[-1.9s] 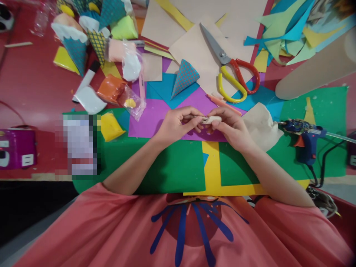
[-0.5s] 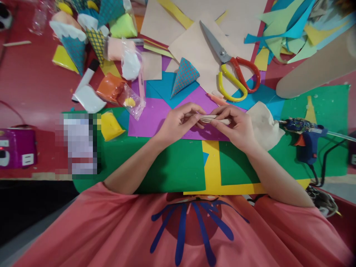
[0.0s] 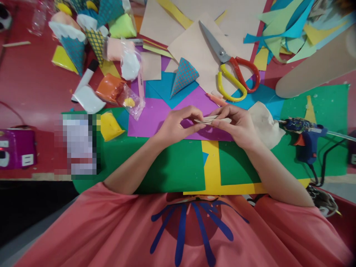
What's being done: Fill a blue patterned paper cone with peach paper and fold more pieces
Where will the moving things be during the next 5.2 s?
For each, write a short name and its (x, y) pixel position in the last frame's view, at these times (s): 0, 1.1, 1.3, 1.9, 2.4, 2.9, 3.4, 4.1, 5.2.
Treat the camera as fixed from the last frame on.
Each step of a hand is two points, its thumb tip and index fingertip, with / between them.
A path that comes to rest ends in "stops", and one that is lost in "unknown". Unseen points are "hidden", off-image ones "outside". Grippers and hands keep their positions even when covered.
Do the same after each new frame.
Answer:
rolled peach paper piece: (214, 120) (214, 123) (211, 125) (215, 123) (211, 122) (209, 125) (208, 131) (212, 129) (215, 124)
left hand: (208, 126)/(203, 123) (210, 127)/(204, 125) (206, 127)/(202, 128) (208, 120)/(198, 129) (208, 118)/(199, 129) (204, 127)/(203, 129) (198, 133)/(199, 135) (199, 135)/(203, 135) (209, 124)/(199, 126)
right hand: (210, 122)/(217, 124) (206, 125)/(209, 126) (207, 126)/(210, 127) (208, 126)/(207, 122) (209, 126)/(206, 127) (208, 129)/(204, 133) (204, 134)/(202, 136) (207, 131)/(204, 132) (207, 124)/(215, 127)

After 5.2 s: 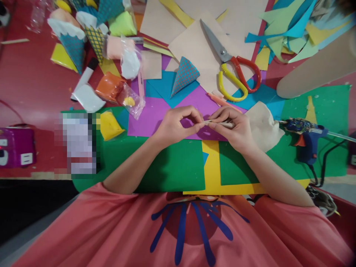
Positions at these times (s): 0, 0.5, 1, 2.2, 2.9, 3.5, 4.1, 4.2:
blue patterned paper cone: (185, 74) (185, 74) (185, 74) (185, 74) (185, 74) (192, 78) (202, 104) (203, 106)
rolled peach paper piece: (216, 124) (216, 123) (213, 122) (215, 121) (219, 111) (237, 96) (233, 104) (229, 107)
left hand: (209, 124)/(200, 125) (210, 123)/(203, 117) (208, 119)/(203, 123) (206, 121)/(199, 121) (182, 95)/(175, 71) (183, 95)/(182, 83) (190, 108)/(192, 104) (188, 109)/(193, 104)
right hand: (208, 124)/(215, 127) (209, 124)/(220, 127) (205, 123)/(207, 125) (210, 119)/(214, 121) (219, 110)/(222, 109) (241, 97)/(244, 99) (240, 105)/(238, 101) (234, 108)/(230, 104)

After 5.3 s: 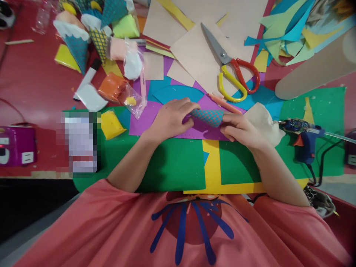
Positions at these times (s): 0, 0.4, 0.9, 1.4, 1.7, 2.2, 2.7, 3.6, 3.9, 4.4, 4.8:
blue patterned paper cone: (209, 117) (203, 123) (203, 123) (202, 126) (197, 122) (199, 126) (199, 125) (199, 122) (198, 122) (197, 121) (199, 126)
left hand: (189, 116)/(197, 110) (182, 115)/(188, 116) (181, 113)/(189, 115) (185, 122)/(194, 119) (193, 119)/(189, 120) (197, 125)/(194, 125) (188, 120)/(193, 120) (187, 120)/(193, 118) (188, 119)/(192, 116) (194, 120)/(193, 120) (197, 126)/(195, 123)
right hand: (223, 130)/(222, 134) (210, 139)/(208, 137) (210, 141)/(209, 136) (205, 141)/(202, 136) (220, 142)/(207, 130) (198, 149)/(191, 129) (195, 146)/(195, 130) (196, 144)/(195, 131) (196, 145)/(194, 136) (199, 141)/(192, 126) (197, 142)/(192, 129)

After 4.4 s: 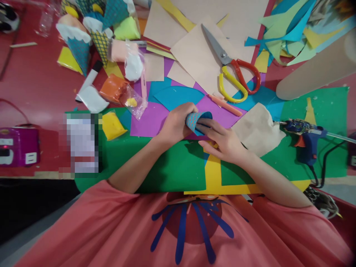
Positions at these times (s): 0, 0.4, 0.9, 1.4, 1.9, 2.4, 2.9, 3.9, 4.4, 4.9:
blue patterned paper cone: (197, 122) (199, 127) (199, 128) (199, 126) (200, 127) (196, 121) (195, 115) hidden hidden (188, 118)
pale peach tissue sheet: (259, 130) (259, 130) (259, 130) (259, 130) (259, 130) (259, 130) (255, 127) (194, 104) (189, 112) (197, 111)
left hand: (195, 121)/(193, 121) (197, 127)/(195, 124) (197, 127)/(195, 125) (198, 127)/(196, 124) (197, 128)/(200, 122) (198, 122)/(192, 120) (194, 119)/(189, 116) unknown
right hand: (199, 142)/(193, 127) (197, 143)/(193, 130) (197, 143)/(192, 132) (198, 141)/(193, 130) (196, 143)/(191, 131) (229, 141)/(225, 127) (251, 138)/(254, 140) (197, 134)/(201, 121) (201, 140)/(199, 131) (193, 145)/(196, 121)

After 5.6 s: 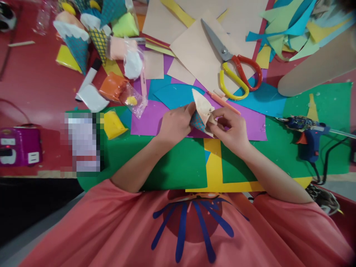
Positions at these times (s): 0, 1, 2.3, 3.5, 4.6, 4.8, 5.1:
blue patterned paper cone: (197, 122) (199, 113) (201, 113) (203, 113) (196, 110) (196, 110) (200, 114)
pale peach tissue sheet: (204, 111) (214, 105) (215, 103) (217, 103) (212, 101) (212, 101) (214, 110)
left hand: (185, 119)/(193, 111) (190, 120)/(198, 102) (198, 123)/(200, 102) (196, 122)/(203, 103) (197, 117)/(200, 99) (197, 118)/(201, 100) (196, 121)/(204, 104)
right hand: (208, 123)/(208, 122) (211, 113)/(210, 123) (207, 118)/(212, 125) (206, 120)/(213, 122) (219, 125)/(211, 121) (214, 127)/(203, 121) (205, 130)/(199, 126)

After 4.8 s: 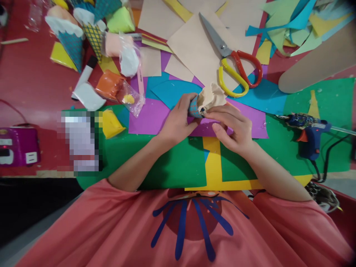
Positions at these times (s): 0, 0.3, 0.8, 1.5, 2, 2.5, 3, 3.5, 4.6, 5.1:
blue patterned paper cone: (195, 108) (199, 112) (192, 113) (196, 118) (197, 113) (198, 115) (196, 118) (197, 121) (197, 119) (195, 117)
pale peach tissue sheet: (211, 99) (213, 108) (206, 107) (209, 112) (209, 105) (204, 110) (200, 114) (196, 118) (198, 116) (194, 116)
left hand: (196, 116)/(200, 98) (195, 120)/(202, 102) (193, 116)/(193, 107) (191, 123)/(196, 110) (195, 123)/(201, 104) (200, 124)/(201, 105) (192, 122)/(198, 108) (204, 124)/(204, 112) (198, 125)/(200, 108) (197, 119)/(194, 108)
right hand: (213, 125)/(201, 119) (204, 129)/(198, 124) (218, 127)/(210, 116) (201, 134)/(192, 124) (199, 133)/(194, 121) (214, 125)/(206, 107) (199, 138)/(191, 128) (198, 140)/(190, 130) (195, 138)/(190, 124) (199, 134)/(191, 123)

